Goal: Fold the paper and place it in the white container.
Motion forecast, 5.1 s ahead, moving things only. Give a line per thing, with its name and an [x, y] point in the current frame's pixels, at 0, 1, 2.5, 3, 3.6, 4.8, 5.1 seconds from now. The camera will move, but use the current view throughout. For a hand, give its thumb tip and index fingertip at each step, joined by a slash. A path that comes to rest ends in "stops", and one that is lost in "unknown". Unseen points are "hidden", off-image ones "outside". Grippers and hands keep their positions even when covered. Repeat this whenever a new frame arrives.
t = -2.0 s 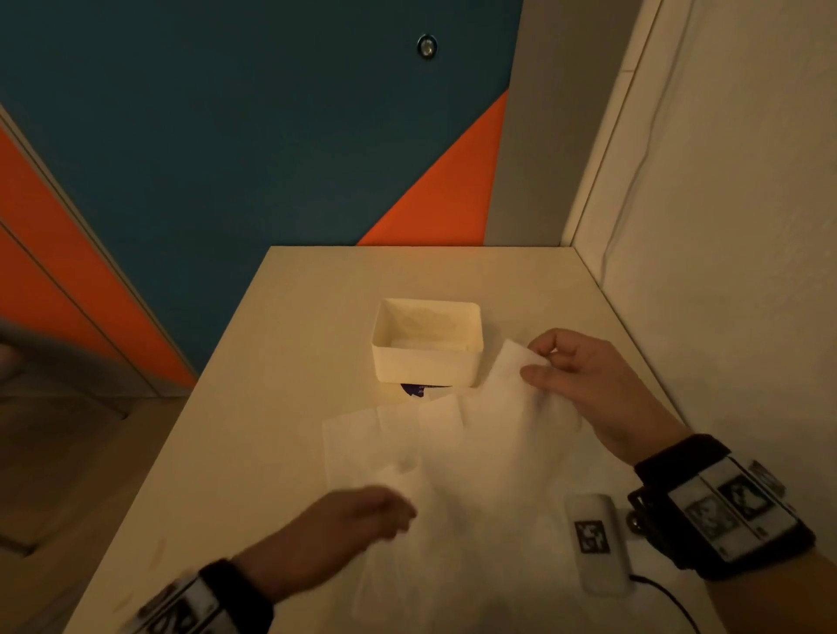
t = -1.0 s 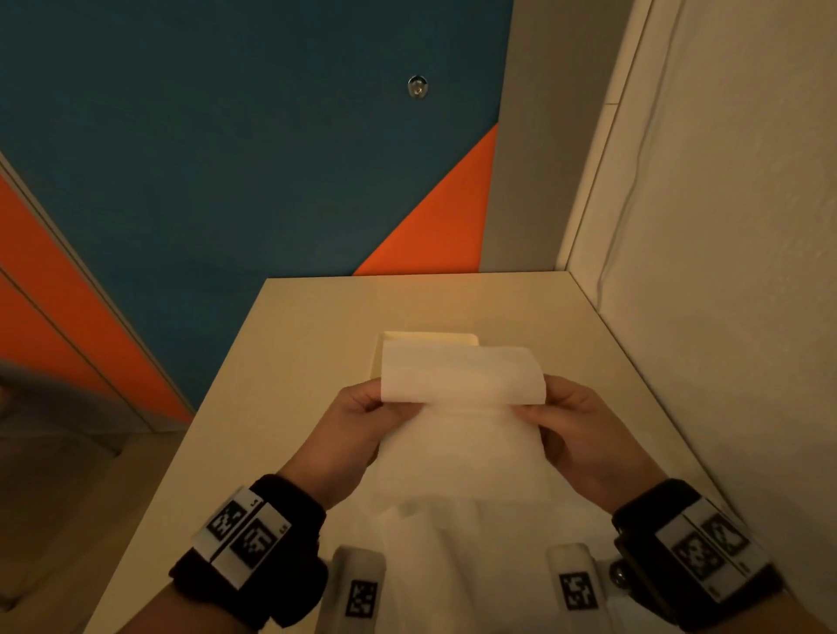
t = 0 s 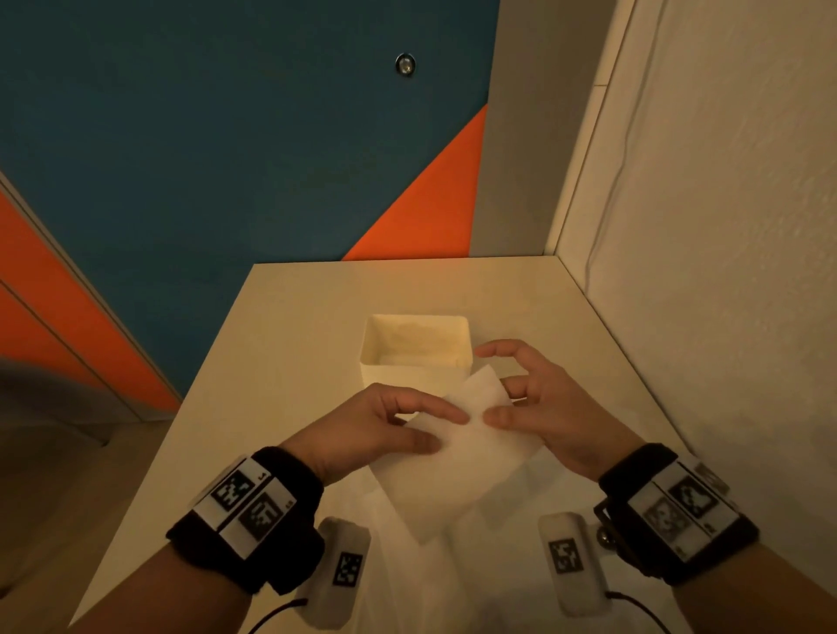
white paper sheet: [455, 451] [264, 501] [266, 462] stops
white paper sheet: hidden [488, 456] [450, 461] [433, 438] [457, 420] [449, 493] [392, 444]
left hand: [440, 441]/[466, 418] [261, 515]/[261, 481] [456, 432]/[480, 423] [391, 386]/[417, 377] [398, 403]/[420, 391] [440, 458]/[468, 448] [384, 453]/[388, 423]
right hand: [478, 421]/[475, 356] [505, 475]/[504, 459] [437, 428]/[433, 446] [477, 414]/[483, 408] [509, 396]/[496, 385] [484, 460]/[464, 442] [490, 425]/[481, 390]

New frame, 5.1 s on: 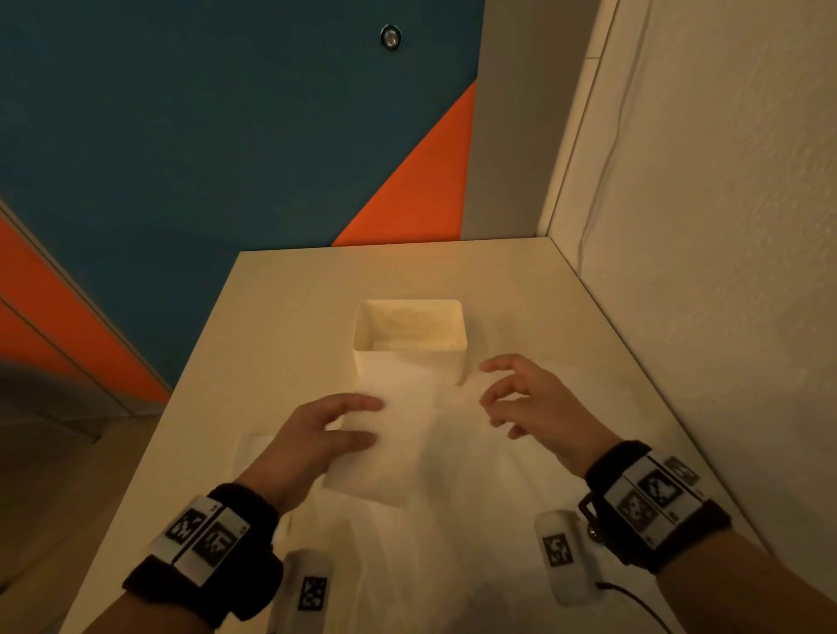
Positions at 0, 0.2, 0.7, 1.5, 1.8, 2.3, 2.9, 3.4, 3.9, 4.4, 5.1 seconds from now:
white paper sheet: [386, 429] [297, 429] [258, 470] [260, 478] [270, 467] stops
white paper sheet: hidden hidden hidden hidden [468, 466] [467, 467] [459, 480] [424, 427] [452, 385] [462, 371] [466, 437]
left hand: [379, 439]/[382, 409] [295, 443]/[300, 415] [250, 487]/[259, 462] [243, 501]/[250, 479] [253, 497]/[257, 477] [274, 483]/[265, 454] [430, 484]/[447, 459] [398, 401]/[416, 382] [407, 362]/[414, 335] [405, 357]/[402, 307] [439, 409]/[454, 394]
right hand: [485, 408]/[476, 372] [513, 427]/[504, 410] [513, 436]/[506, 423] [515, 447]/[513, 430] [486, 480]/[477, 427] [466, 444]/[470, 444] [472, 449]/[481, 441] [502, 372]/[492, 383] [502, 351]/[487, 365] [506, 367]/[488, 344] [498, 380]/[499, 390]

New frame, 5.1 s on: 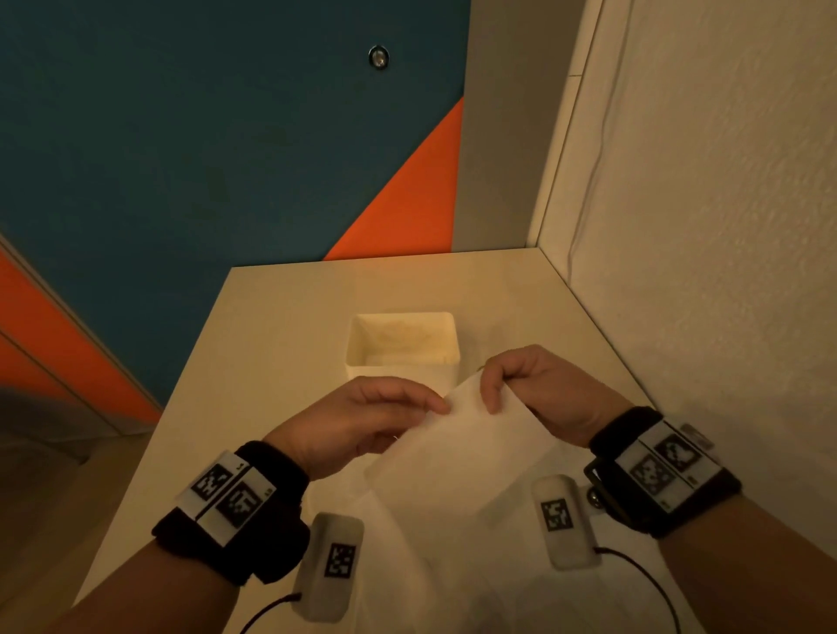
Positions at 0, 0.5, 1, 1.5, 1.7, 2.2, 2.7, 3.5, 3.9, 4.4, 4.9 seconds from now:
white paper sheet: [458, 457] [335, 434] [253, 501] [256, 503] [265, 495] stops
white paper sheet: hidden hidden hidden hidden [489, 476] [496, 472] [474, 451] [448, 428] [423, 403] [430, 420] [417, 482]
left hand: [433, 426]/[447, 409] [330, 427]/[339, 401] [251, 497]/[259, 470] [252, 510]/[259, 481] [254, 509]/[259, 482] [275, 509]/[266, 479] [310, 481]/[294, 447] [412, 412]/[412, 400] [385, 387]/[392, 366] [367, 386]/[395, 391] [429, 451]/[456, 434]
right hand: [490, 395]/[492, 405] [490, 412]/[475, 409] [508, 479]/[496, 477] [476, 499]/[478, 446] [470, 505]/[460, 450] [487, 446]/[490, 445] [480, 404]/[497, 409] [486, 374]/[482, 372] [486, 400]/[470, 374] [506, 375]/[492, 391] [449, 423]/[446, 414]

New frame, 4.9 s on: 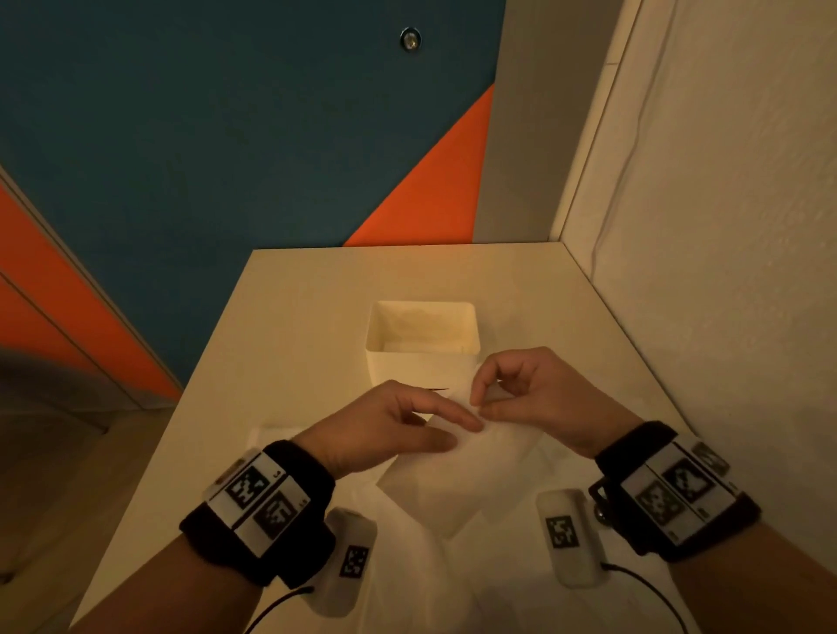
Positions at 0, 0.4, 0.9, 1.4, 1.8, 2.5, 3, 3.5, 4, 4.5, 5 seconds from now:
white paper sheet: [458, 464] [339, 417] [274, 472] [282, 462] stops
white paper sheet: hidden hidden hidden [459, 508] [459, 508] [471, 499] [442, 482] [466, 424] [440, 388] [451, 393] [462, 391]
left hand: [452, 438]/[481, 422] [329, 414]/[340, 389] [270, 473]/[279, 452] [275, 484]/[281, 460] [273, 487]/[274, 464] [243, 472]/[256, 453] [356, 441]/[353, 409] [429, 401]/[437, 409] [407, 354]/[419, 359] [386, 375]/[417, 373] [410, 396]/[426, 373]
right hand: [474, 411]/[472, 402] [504, 407]/[494, 393] [516, 435]/[509, 429] [492, 478]/[487, 442] [453, 505]/[478, 476] [481, 484]/[495, 478] [466, 441]/[469, 438] [479, 361]/[477, 352] [488, 399]/[473, 370] [501, 381]/[489, 373] [498, 385]/[500, 348]

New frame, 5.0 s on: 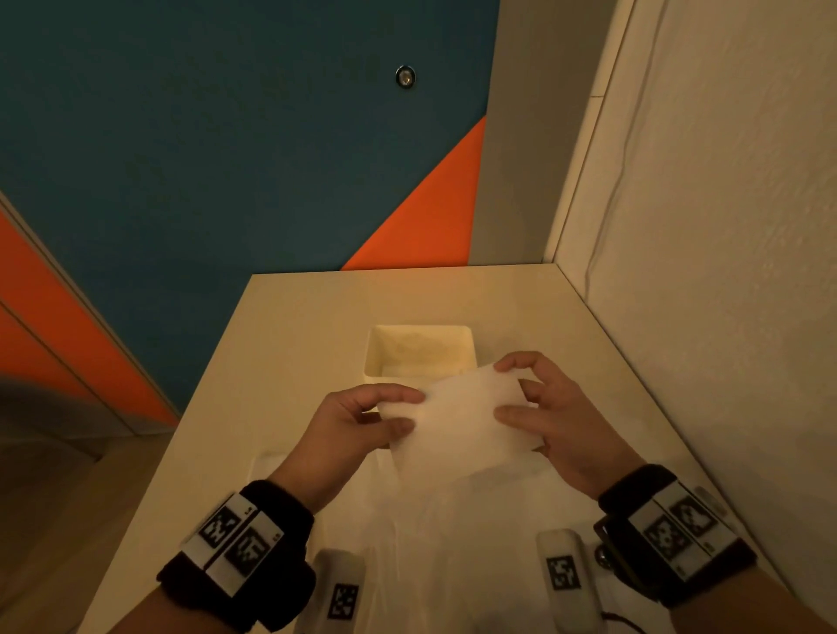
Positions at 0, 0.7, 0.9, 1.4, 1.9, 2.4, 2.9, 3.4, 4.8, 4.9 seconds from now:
white paper sheet: [460, 426] [351, 455] [290, 484] [278, 509] [288, 498] stops
white paper sheet: hidden hidden hidden hidden [463, 489] [455, 489] [450, 481] [447, 421] [393, 475] [347, 475]
left hand: [409, 424]/[424, 401] [343, 455]/[354, 432] [283, 481]/[292, 458] [266, 509]/[270, 488] [276, 520]/[281, 498] [286, 506]/[284, 474] [447, 466]/[453, 408] [405, 388]/[415, 401] [381, 460]/[394, 438] [340, 460]/[352, 439]
right hand: [496, 412]/[497, 375] [497, 440]/[486, 422] [527, 461]/[515, 440] [532, 480]/[525, 460] [484, 480]/[512, 454] [493, 460]/[503, 467] [454, 437]/[456, 437] [499, 388]/[502, 372] [501, 439]/[492, 426] [517, 465]/[507, 443]

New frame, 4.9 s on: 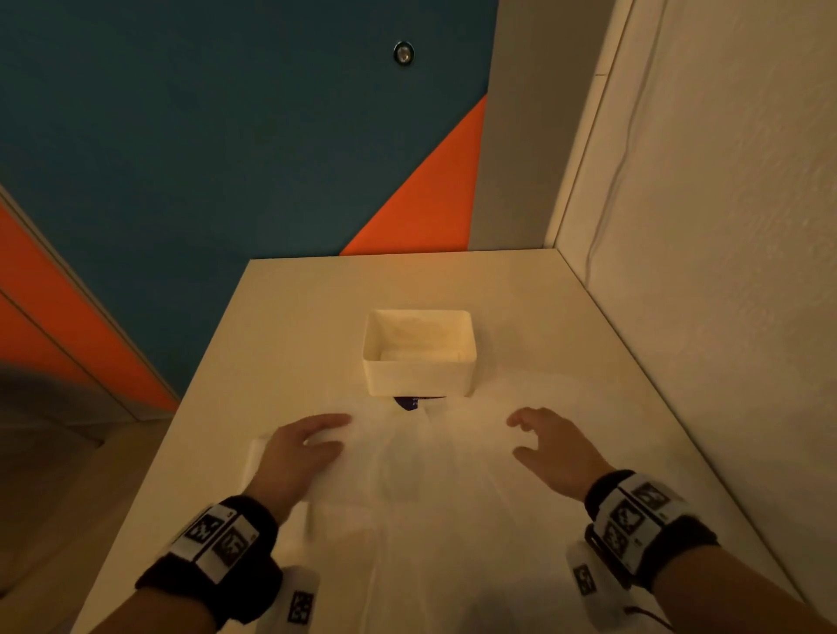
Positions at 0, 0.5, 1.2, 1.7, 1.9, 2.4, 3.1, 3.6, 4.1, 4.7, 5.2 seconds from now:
white paper sheet: [343, 451] [283, 487] [278, 472] [278, 472] [278, 472] [278, 472] [278, 472] [278, 472] [278, 472] hidden hidden
white paper sheet: hidden hidden [537, 441] [527, 436] [495, 415] [442, 410] [462, 406] [470, 406] [451, 454] [275, 483] [280, 487]
left hand: [339, 442]/[351, 421] [272, 487]/[283, 464] [270, 494]/[278, 473] [283, 477]/[284, 450] [363, 447]/[368, 426] [431, 386]/[449, 378] [411, 374]/[436, 372] [427, 388]/[438, 367] [445, 449]/[474, 420] [269, 478]/[282, 453] [273, 494]/[284, 469]
right hand: [514, 447]/[505, 426] [528, 472]/[521, 451] [550, 466]/[558, 431] [549, 417]/[548, 416] [510, 404]/[508, 405] [426, 397]/[402, 388] [507, 390]/[490, 363] [504, 392]/[510, 330] [466, 415]/[452, 348] [530, 450]/[521, 427] [561, 461]/[558, 443]

